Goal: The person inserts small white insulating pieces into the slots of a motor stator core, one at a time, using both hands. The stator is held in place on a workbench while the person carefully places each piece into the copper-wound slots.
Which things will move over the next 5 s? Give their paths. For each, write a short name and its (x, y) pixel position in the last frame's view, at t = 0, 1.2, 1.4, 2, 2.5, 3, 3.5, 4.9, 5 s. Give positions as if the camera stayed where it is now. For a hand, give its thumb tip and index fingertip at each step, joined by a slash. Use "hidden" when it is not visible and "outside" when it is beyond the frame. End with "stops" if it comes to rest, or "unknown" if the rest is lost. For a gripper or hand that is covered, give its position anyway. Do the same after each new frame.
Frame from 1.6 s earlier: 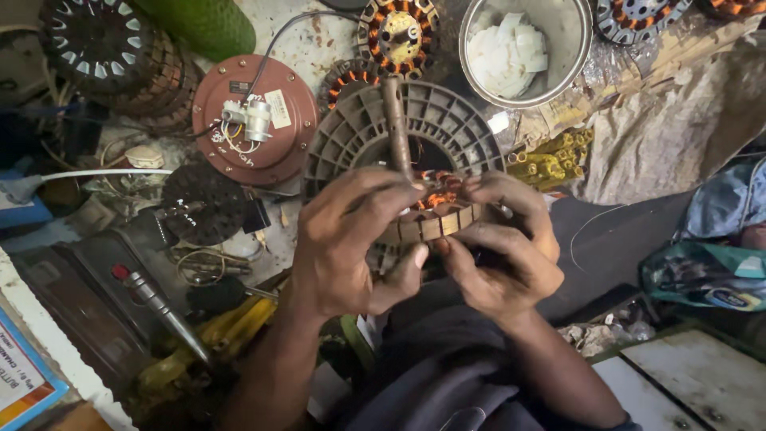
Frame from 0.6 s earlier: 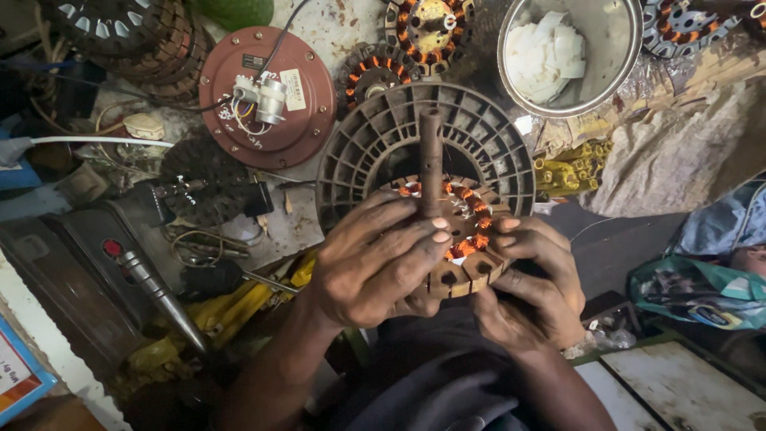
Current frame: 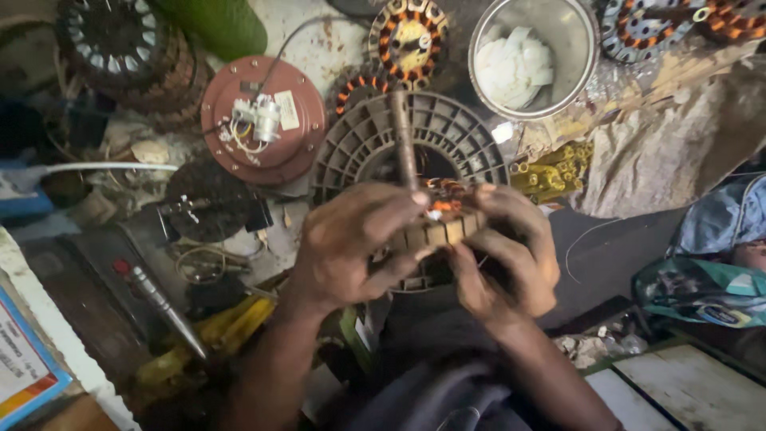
copper-wound stator with shaft: (426, 219) (424, 221) (426, 220) (421, 223) (420, 189) (423, 179) (422, 191) stops
small white insulating piece: hidden hidden hidden hidden hidden (499, 162) (532, 300) (538, 312) (539, 320)
left hand: (429, 255)/(422, 201) (437, 256)/(431, 208) (436, 257)/(434, 218) (428, 245)/(411, 213) (428, 211)/(395, 168) (432, 202)/(394, 152) (530, 326)/(527, 306) (520, 329)/(539, 311) (523, 333)/(540, 310)
right hand: (448, 232)/(473, 227) (460, 242)/(490, 210) (464, 243)/(488, 214) (453, 232)/(481, 200) (538, 188)/(545, 166) (502, 187)/(492, 165) (534, 294)/(538, 281) (532, 319)/(541, 304) (541, 322)/(559, 305)

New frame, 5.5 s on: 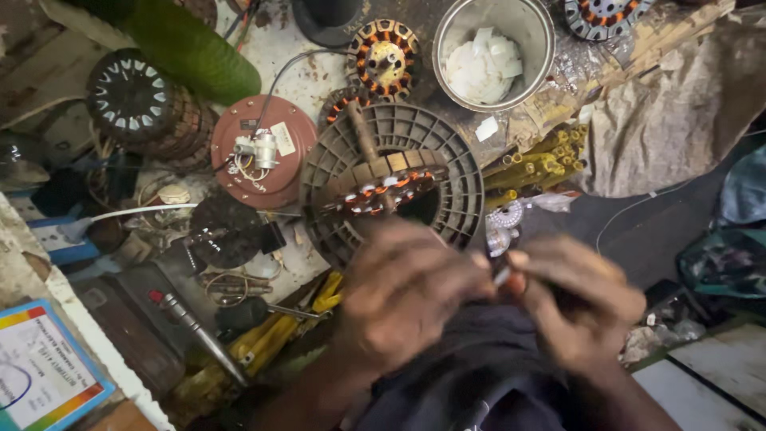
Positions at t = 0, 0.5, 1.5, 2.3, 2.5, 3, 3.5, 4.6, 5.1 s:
copper-wound stator with shaft: (382, 183) (391, 204) (388, 209) (387, 207) (387, 210) (384, 209) (386, 208) (387, 206) (393, 215)
small white insulating piece: (502, 275) (429, 235) (422, 224) (409, 222) (409, 224) hidden hidden (404, 221) hidden
left hand: (490, 277)/(470, 245) (398, 211)/(387, 181) (395, 229)/(398, 189) (387, 238)/(388, 184) (383, 239)/(394, 183) (402, 236)/(394, 191) (394, 236)/(395, 182) (386, 227)/(369, 197) (414, 243)/(394, 197)
right hand: (516, 272)/(517, 254) (443, 237)/(453, 224) (431, 228)/(442, 218) (438, 229)/(431, 210) (426, 227)/(433, 220) (411, 229)/(418, 218) (416, 247)/(412, 218) (422, 223)/(418, 190) (427, 234)/(442, 192)

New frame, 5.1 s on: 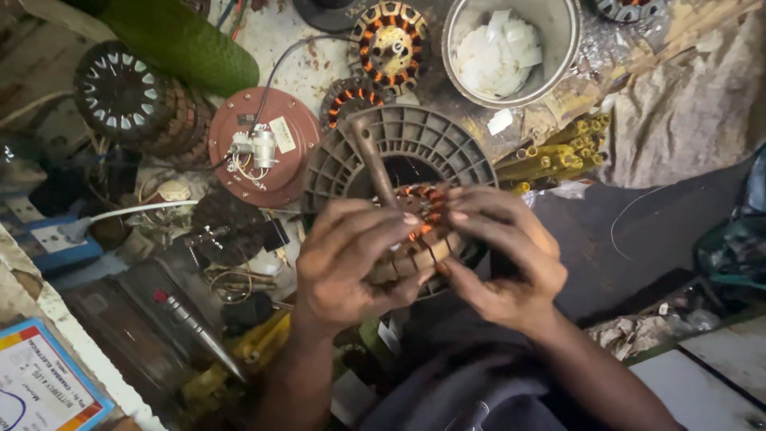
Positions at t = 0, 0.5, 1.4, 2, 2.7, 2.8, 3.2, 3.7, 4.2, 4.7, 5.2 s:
copper-wound stator with shaft: (405, 235) (395, 233) (389, 213) (395, 205) (395, 212) (395, 212) (395, 212) (395, 212) (395, 212) (395, 212) (404, 224)
small white insulating piece: hidden hidden hidden hidden (517, 212) (511, 258) (526, 318) (513, 322) (514, 309) (513, 314) (449, 245)
left hand: (427, 267)/(405, 218) (422, 285)/(409, 242) (395, 223)/(387, 184) (395, 209)/(363, 176) (445, 317)/(432, 287) (486, 316)/(482, 290) (523, 329)/(519, 310) (502, 329)/(503, 309) (493, 327)/(505, 310) (505, 334)/(496, 304) (421, 233)/(411, 197)
right hand: (441, 255)/(458, 213) (437, 254)/(456, 229) (434, 228)/(425, 214) (502, 186)/(504, 154) (529, 222)/(526, 207) (528, 266)/(522, 248) (524, 317)/(534, 293) (526, 330)/(519, 312) (516, 312)/(518, 299) (521, 313)/(524, 299) (459, 245)/(470, 232)

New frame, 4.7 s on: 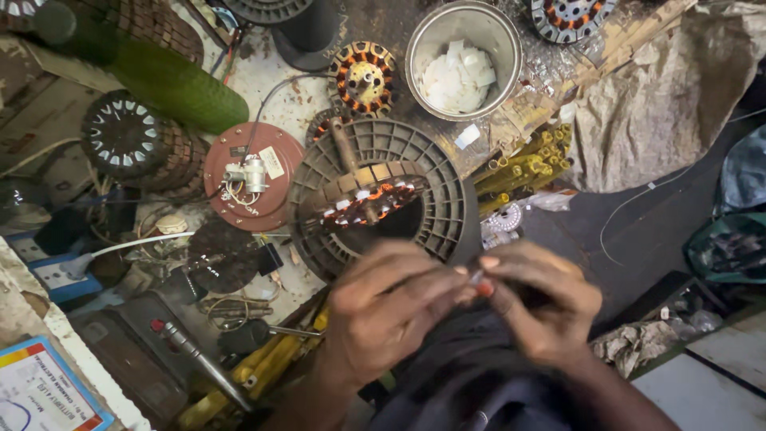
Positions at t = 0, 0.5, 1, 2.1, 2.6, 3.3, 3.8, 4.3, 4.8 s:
copper-wound stator with shaft: (363, 196) (374, 205) (379, 202) (381, 212) (371, 214) (372, 211) (378, 214) (376, 210) (380, 207)
small white insulating piece: (475, 277) (418, 224) (397, 235) (401, 229) (389, 233) (389, 222) (388, 226) (388, 229) (391, 222)
left hand: (465, 288)/(453, 261) (390, 212)/(376, 178) (386, 226)/(382, 186) (381, 234)/(386, 199) (377, 224)/(384, 195) (387, 232)/(385, 188) (378, 245)/(387, 195) (378, 244)/(376, 189) (377, 227)/(371, 184)
right hand: (488, 281)/(488, 266) (427, 225)/(433, 208) (404, 242)/(418, 214) (413, 243)/(418, 228) (415, 244)/(411, 226) (401, 235)/(399, 219) (402, 263)/(382, 226) (410, 226)/(407, 186) (414, 222)/(405, 185)

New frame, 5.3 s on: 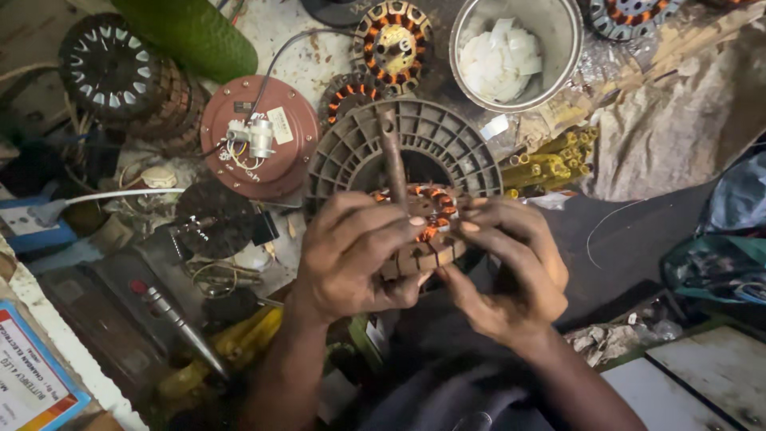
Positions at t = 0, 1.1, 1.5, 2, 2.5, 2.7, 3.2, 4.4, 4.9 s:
copper-wound stator with shaft: (409, 232) (410, 239) (408, 216) (407, 242) (419, 224) (421, 209) (409, 206) (406, 200) (406, 200)
left hand: (428, 272)/(410, 225) (429, 296)/(417, 239) (414, 237)/(404, 197) (380, 227)/(383, 180) (420, 233)/(425, 205) (397, 223)/(421, 192) (419, 221)/(425, 193) (537, 346)/(538, 328) (554, 357)/(553, 338)
right hand: (438, 257)/(471, 224) (440, 265)/(471, 238) (436, 229)/(457, 231) (445, 284)/(448, 283) (492, 307)/(496, 298) (531, 245)/(536, 236) (505, 171)/(486, 148) (547, 353)/(540, 321) (548, 343)/(547, 326)

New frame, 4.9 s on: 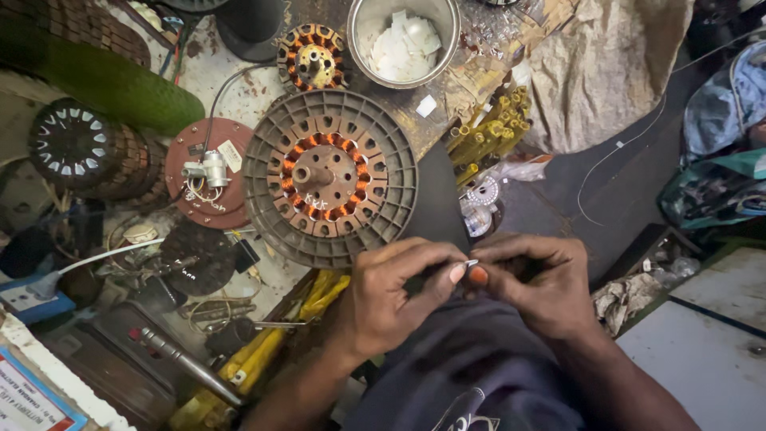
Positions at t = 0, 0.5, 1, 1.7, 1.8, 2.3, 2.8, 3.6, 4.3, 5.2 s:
small white insulating piece: (470, 263) (454, 269) (437, 275) (441, 247) (445, 247) (442, 225) (379, 187) hidden hidden hidden
left hand: (459, 271)/(458, 257) (453, 284)/(443, 273) (418, 280)/(408, 265) (302, 206)/(262, 172) (314, 186)/(292, 149) (312, 181)/(290, 163) (340, 196)/(326, 190) (317, 198)/(312, 195) (315, 197)/(310, 191) (296, 201)/(291, 186)
right hand: (480, 273)/(476, 258) (471, 289)/(475, 269) (448, 290)/(440, 270) (453, 253)/(439, 244) (455, 249)/(443, 241) (448, 233)/(443, 218) (391, 188)/(392, 174) (351, 209)/(336, 190) (346, 208)/(329, 189) (326, 197)/(310, 163)

